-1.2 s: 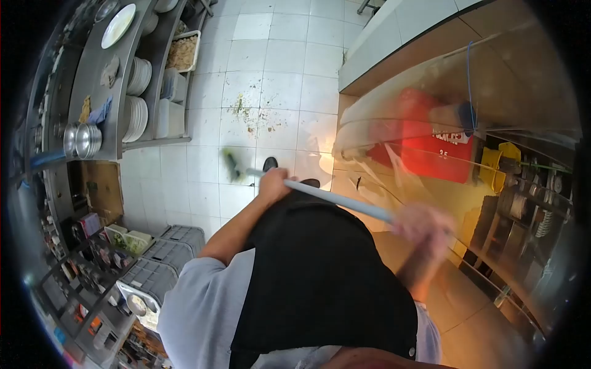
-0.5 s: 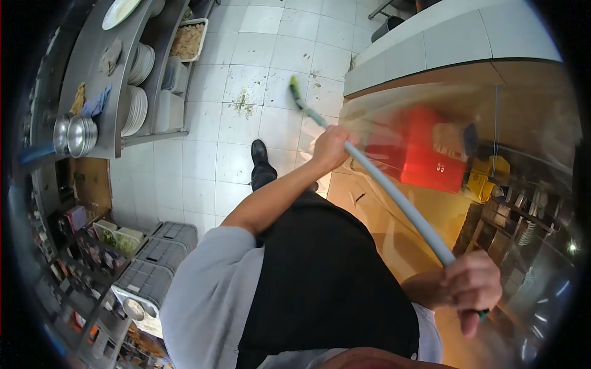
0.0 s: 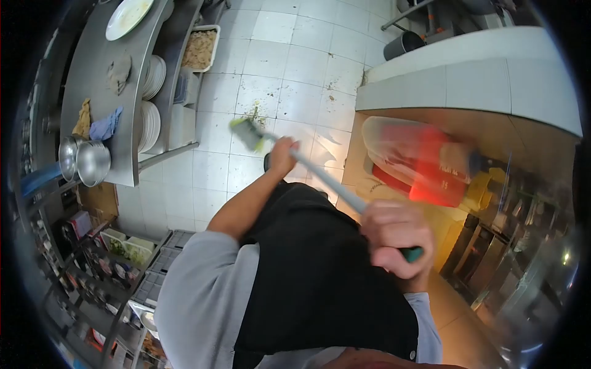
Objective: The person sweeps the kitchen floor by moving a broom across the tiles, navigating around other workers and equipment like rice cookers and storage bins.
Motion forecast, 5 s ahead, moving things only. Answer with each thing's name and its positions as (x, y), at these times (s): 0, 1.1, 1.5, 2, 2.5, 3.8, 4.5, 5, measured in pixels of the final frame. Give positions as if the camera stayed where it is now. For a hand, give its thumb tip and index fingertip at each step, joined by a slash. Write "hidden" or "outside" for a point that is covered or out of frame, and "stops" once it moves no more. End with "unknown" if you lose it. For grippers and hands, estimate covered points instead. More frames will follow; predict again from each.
broom with grey handle and green bristles: (309, 166) (364, 100) (307, 65) (263, 32) (344, 24) (414, 105) (439, 65) (440, 38)
left hand: (297, 142)/(292, 147) (324, 97)/(317, 102) (293, 77)/(289, 79) (256, 54)/(251, 58) (346, 53)/(338, 55) (378, 107)/(371, 107) (409, 90)/(402, 87) (410, 57)/(408, 53)
right hand: (367, 266)/(376, 251) (523, 149)/(506, 149) (381, 34)/(386, 50) outside outside (501, 149)/(499, 143) (541, 76)/(530, 77) (514, 35)/(516, 42)

